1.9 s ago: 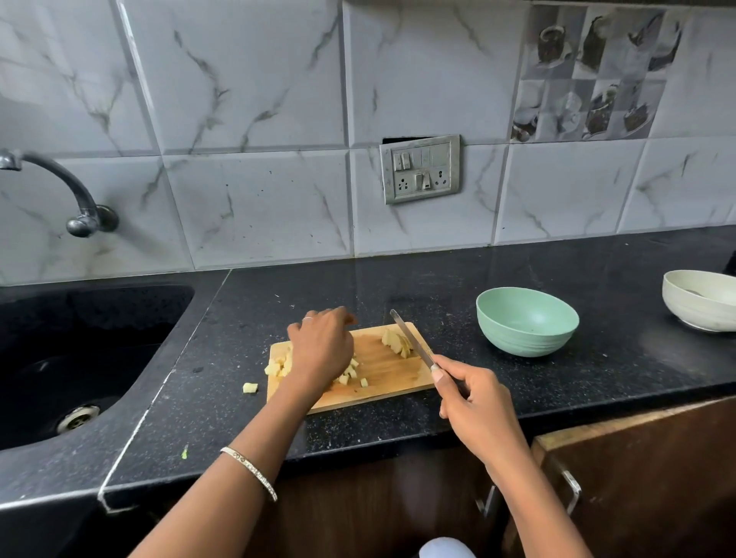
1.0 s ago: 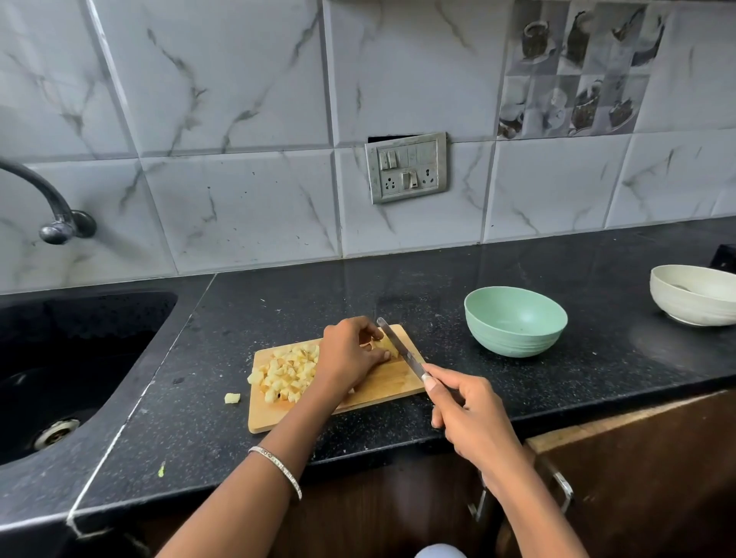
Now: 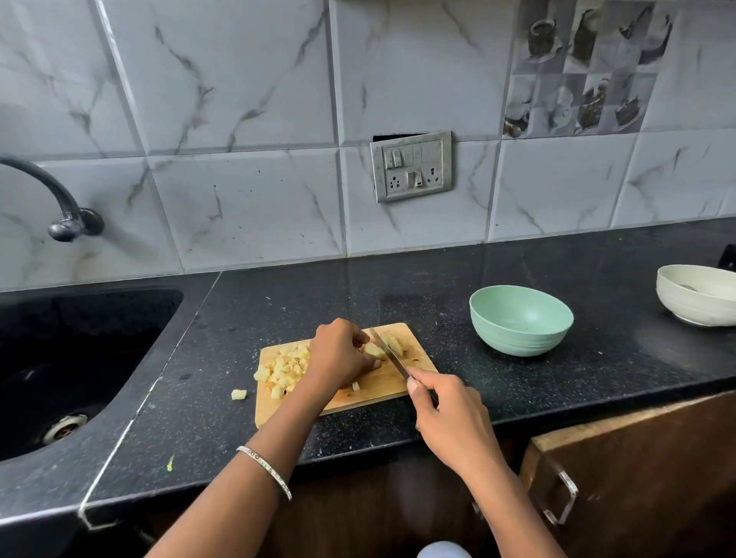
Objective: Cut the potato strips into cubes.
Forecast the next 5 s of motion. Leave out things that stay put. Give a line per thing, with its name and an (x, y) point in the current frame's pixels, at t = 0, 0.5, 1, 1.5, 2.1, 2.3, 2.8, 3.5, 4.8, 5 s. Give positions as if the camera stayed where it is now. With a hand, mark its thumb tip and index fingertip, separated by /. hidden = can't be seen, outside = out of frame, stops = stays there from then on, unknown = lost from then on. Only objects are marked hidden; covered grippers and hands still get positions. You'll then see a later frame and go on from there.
small kitchen knife with black handle: (406, 374) (404, 371) (408, 366) (407, 370) (401, 370) (395, 366) (392, 375) (387, 372) (393, 377) (394, 366)
left hand: (381, 358)/(365, 336) (382, 358)/(365, 339) (383, 357)/(369, 342) (377, 361)/(367, 340) (379, 358)/(368, 345) (378, 357)/(368, 344) (375, 358)/(364, 348) (367, 363)/(356, 345) (364, 354)/(356, 338) (353, 356)/(356, 342)
right hand: (413, 377)/(404, 362) (414, 371)/(403, 357) (418, 369)/(408, 355) (416, 371)/(408, 357) (408, 372)/(399, 359) (400, 366)/(394, 352) (399, 384)/(393, 363) (394, 373)/(389, 358) (394, 376)/(392, 388) (400, 369)/(393, 353)

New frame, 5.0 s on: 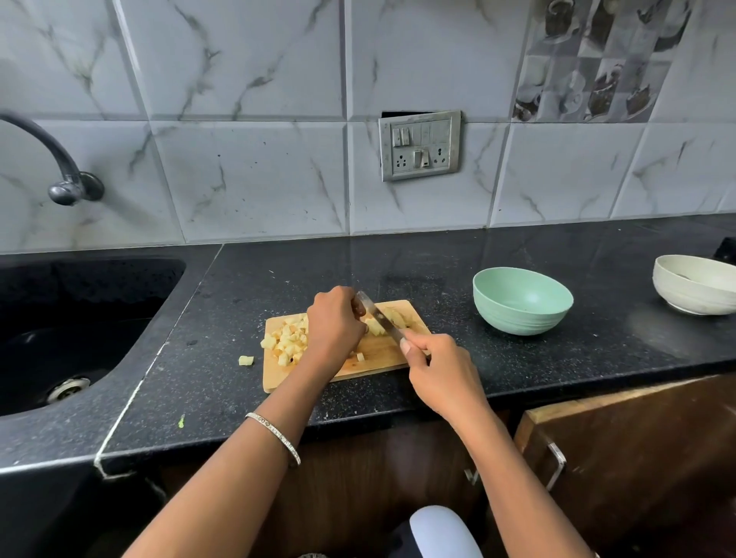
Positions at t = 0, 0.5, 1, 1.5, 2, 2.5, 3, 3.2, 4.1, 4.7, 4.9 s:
small kitchen knife with black handle: (399, 338) (400, 343) (383, 342) (395, 337) (424, 326) (433, 328) (431, 330) (419, 337) (405, 346) stops
left hand: (359, 328)/(362, 315) (354, 315)/(360, 304) (358, 329)/(359, 309) (364, 303)/(352, 291) (358, 295)/(356, 290) (388, 307)/(389, 303) (381, 311)/(380, 308) (372, 314)/(370, 311) (374, 312)/(370, 312) (365, 312)/(365, 313) (364, 310)/(365, 314)
right hand: (406, 341)/(399, 326) (406, 347)/(398, 348) (388, 342)/(381, 327) (405, 338)/(395, 323) (432, 327)/(425, 315) (442, 330)/(434, 316) (438, 334)/(431, 320) (427, 340)/(419, 328) (411, 349)/(405, 349) (412, 345)/(405, 331) (411, 347)/(402, 335)

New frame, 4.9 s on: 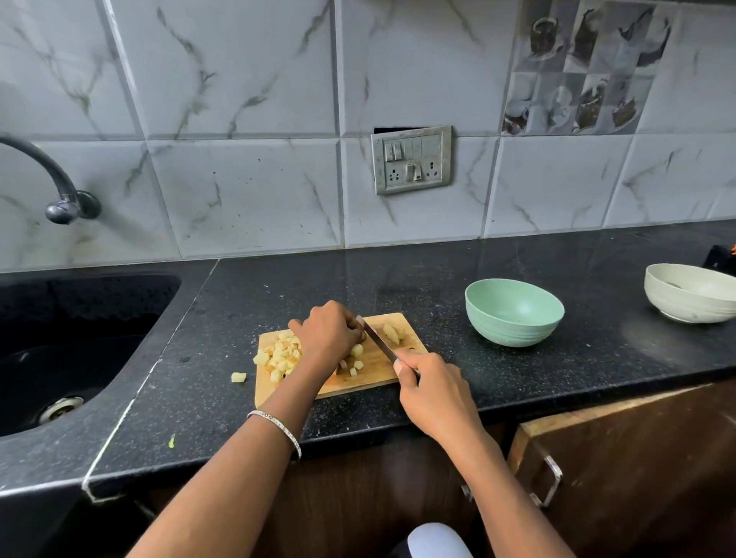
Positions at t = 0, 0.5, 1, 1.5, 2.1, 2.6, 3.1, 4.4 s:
small kitchen knife with black handle: (393, 358) (388, 360) (401, 359) (417, 351) (431, 353) (419, 355) (410, 357) (402, 356)
few potato strips: (391, 333) (391, 333) (391, 333) (391, 333) (387, 330) (384, 334) (379, 335) (374, 335)
left hand: (357, 324)/(357, 328) (354, 324)/(354, 330) (334, 322)/(348, 320) (372, 317)/(366, 303) (397, 336)/(389, 325) (389, 342)/(379, 327) (387, 338)/(375, 322) (376, 337)/(371, 327)
right hand: (403, 362)/(394, 349) (393, 366)/(385, 361) (408, 363)/(401, 367) (424, 353)/(416, 340) (435, 354)/(430, 342) (427, 358)/(419, 345) (417, 358)/(410, 347) (411, 357)/(405, 354)

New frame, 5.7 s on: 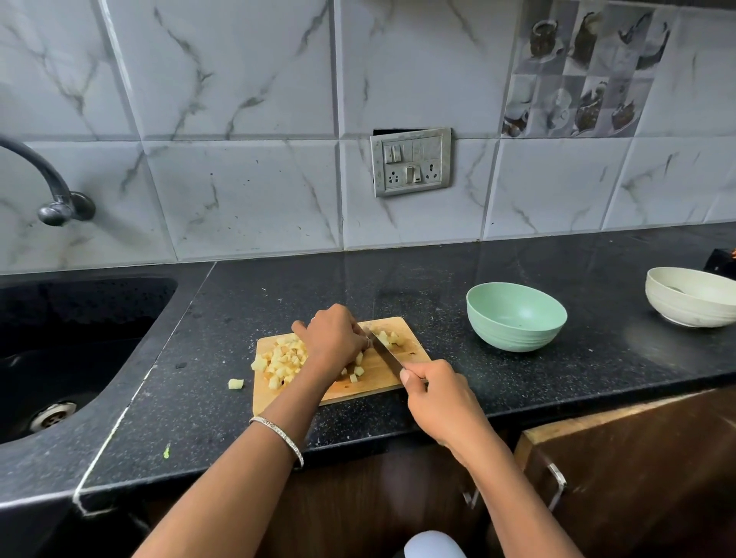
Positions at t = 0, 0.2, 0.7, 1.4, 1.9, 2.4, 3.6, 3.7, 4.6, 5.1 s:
small kitchen knife with black handle: (398, 369) (415, 356) (432, 358) (428, 360) (423, 357) (414, 364) (425, 363) (424, 360) (403, 359) (400, 365)
few potato strips: (370, 338) (384, 339) (385, 337) (381, 338) stops
left hand: (367, 332)/(359, 336) (353, 329)/(351, 331) (393, 341)/(390, 329) (386, 344)/(386, 333) (383, 339)/(379, 332) (388, 337)/(381, 335) (389, 343)/(379, 334) (389, 343)/(378, 334) (383, 339)/(377, 334) (378, 333)/(371, 334)
right hand: (409, 371)/(405, 374) (424, 358)/(416, 345) (440, 359)/(434, 346) (437, 359)/(431, 348) (429, 359)/(423, 344) (419, 374)/(415, 350) (431, 361)/(423, 348) (429, 359)/(421, 344) (411, 361)/(407, 356) (404, 373)/(402, 366)

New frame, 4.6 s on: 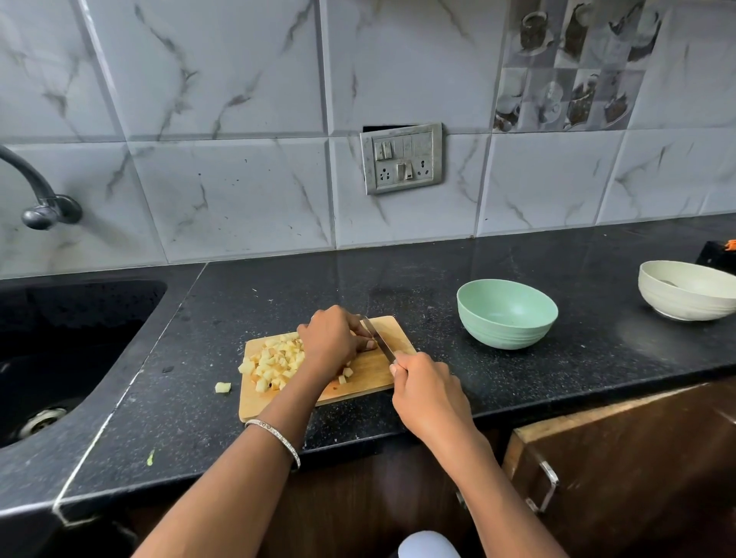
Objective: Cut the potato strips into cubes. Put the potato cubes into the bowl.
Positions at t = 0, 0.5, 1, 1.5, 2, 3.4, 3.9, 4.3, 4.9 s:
small kitchen knife with black handle: (391, 359) (388, 365) (390, 363) (374, 365) (370, 372) (421, 351) (436, 358) stops
handful of potato cubes: hidden hidden (296, 366) (296, 366) (296, 366) (296, 366) (296, 366) (296, 366) (277, 361)
left hand: (373, 339)/(367, 334) (367, 333)/(361, 334) (318, 324)/(320, 322) (214, 351)/(218, 344) (227, 387)/(226, 384) (320, 325)/(323, 325) (272, 344)/(266, 332) (273, 402)/(246, 356) (286, 390)/(266, 346)
right hand: (399, 361)/(396, 356) (392, 374)/(391, 366) (397, 370)/(391, 361) (381, 372)/(374, 350) (376, 378)/(373, 355) (429, 356)/(432, 354) (435, 356)/(445, 342) (324, 377)/(348, 333) (304, 386)/(321, 330)

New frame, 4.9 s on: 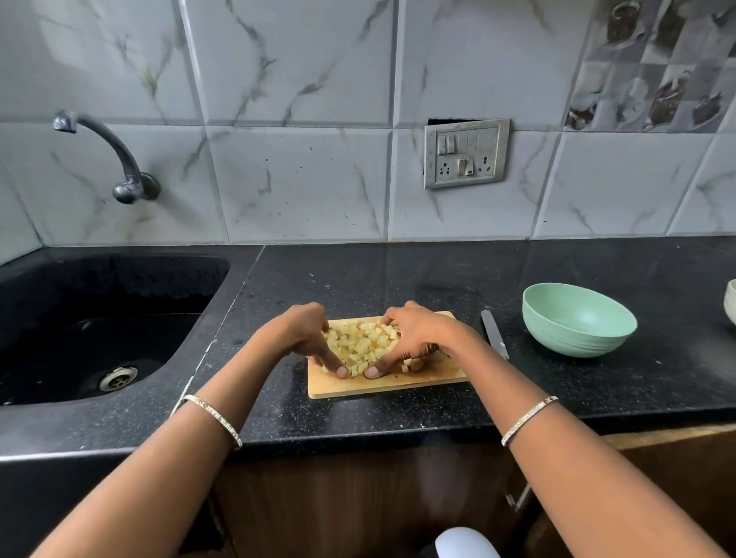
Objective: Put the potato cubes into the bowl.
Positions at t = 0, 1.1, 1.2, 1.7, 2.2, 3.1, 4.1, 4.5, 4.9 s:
handful of potato cubes: (360, 343) (376, 328) (376, 327) (391, 311) (427, 295) (562, 317) (570, 324) stops
left hand: (351, 372)/(328, 329) (368, 356)/(365, 331) (371, 356)/(368, 327) (387, 340)/(380, 317) (416, 321)/(414, 311) (555, 309)/(554, 297) (462, 273)/(466, 266) (403, 292)/(399, 291) (392, 303)/(385, 302)
right hand: (368, 371)/(380, 319) (372, 359)/(375, 322) (373, 357)/(376, 323) (389, 343)/(388, 327) (419, 326)/(410, 316) (576, 326)/(561, 315) (488, 311)/(477, 312) (470, 326)/(465, 318) (477, 327)/(471, 323)

